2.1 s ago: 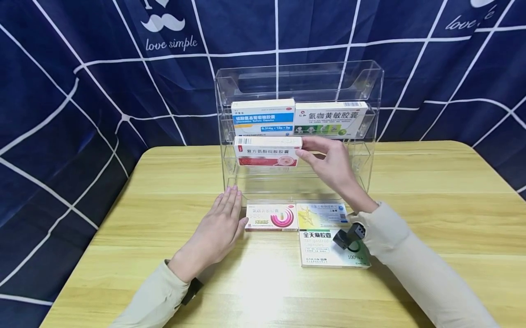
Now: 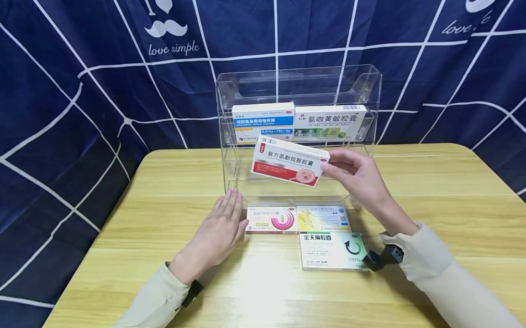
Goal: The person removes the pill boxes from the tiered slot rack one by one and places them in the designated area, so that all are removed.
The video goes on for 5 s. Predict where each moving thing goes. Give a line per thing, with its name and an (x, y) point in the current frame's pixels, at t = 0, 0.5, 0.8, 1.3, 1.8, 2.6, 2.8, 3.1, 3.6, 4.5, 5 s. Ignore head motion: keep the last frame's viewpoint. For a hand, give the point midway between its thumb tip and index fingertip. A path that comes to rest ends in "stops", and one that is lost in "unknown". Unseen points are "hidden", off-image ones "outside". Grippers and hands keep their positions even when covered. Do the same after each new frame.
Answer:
red and white pill box: (289, 162) (296, 171) (295, 184) (288, 214) (277, 239) (263, 250) (263, 251) (263, 251) (265, 249) stops
right hand: (331, 162) (339, 170) (338, 180) (327, 205) (312, 226) (294, 241) (280, 254) (268, 259) (264, 261) (265, 259) (267, 257)

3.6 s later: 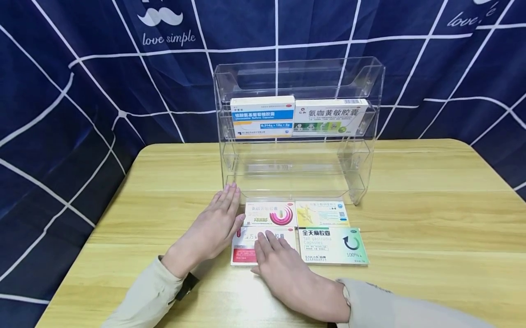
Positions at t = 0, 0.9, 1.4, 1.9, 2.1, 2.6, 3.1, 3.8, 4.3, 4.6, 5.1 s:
right hand: (262, 257) (263, 255) (266, 254) (268, 254) (269, 254) (278, 226) (316, 186) (347, 163) (360, 147) (364, 138) (374, 117)

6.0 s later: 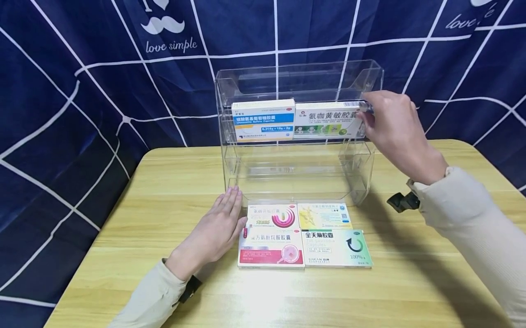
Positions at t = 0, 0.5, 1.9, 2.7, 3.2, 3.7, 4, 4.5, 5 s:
white pill box with green picture strip: (330, 119) (330, 120) (344, 97) (350, 116) (348, 136) (344, 165) (342, 175) (339, 197) (341, 213)
right hand: (372, 109) (368, 110) (402, 87) (401, 99) (397, 121) (388, 151) (384, 162) (379, 184) (379, 201)

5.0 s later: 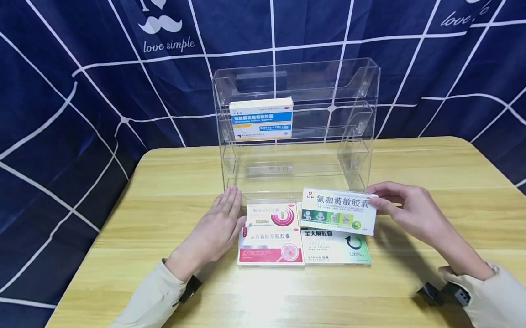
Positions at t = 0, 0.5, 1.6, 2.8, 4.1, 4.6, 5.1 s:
white pill box with green picture strip: (339, 211) (344, 241) (350, 286) (348, 289) stops
right hand: (378, 198) (382, 224) (386, 266) (371, 299) (352, 180) (333, 149) (323, 136)

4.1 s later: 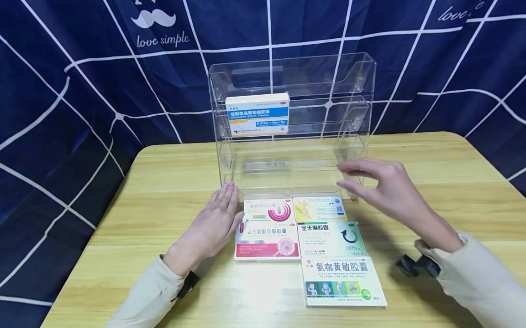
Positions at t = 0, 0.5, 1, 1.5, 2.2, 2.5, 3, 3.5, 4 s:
blue, white and yellow pill box: (258, 115) (258, 115) (258, 115) (258, 115) (258, 115) (256, 116) (257, 114) (262, 102) (270, 111)
right hand: (348, 175) (329, 145) (319, 132) (305, 116) (294, 104) (293, 103) (291, 102) (299, 89) (310, 101)

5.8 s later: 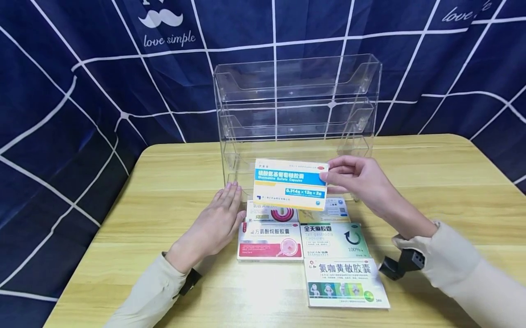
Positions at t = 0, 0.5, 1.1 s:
blue, white and yellow pill box: (290, 185) (294, 197) (287, 242)
right hand: (333, 172) (334, 183) (325, 223)

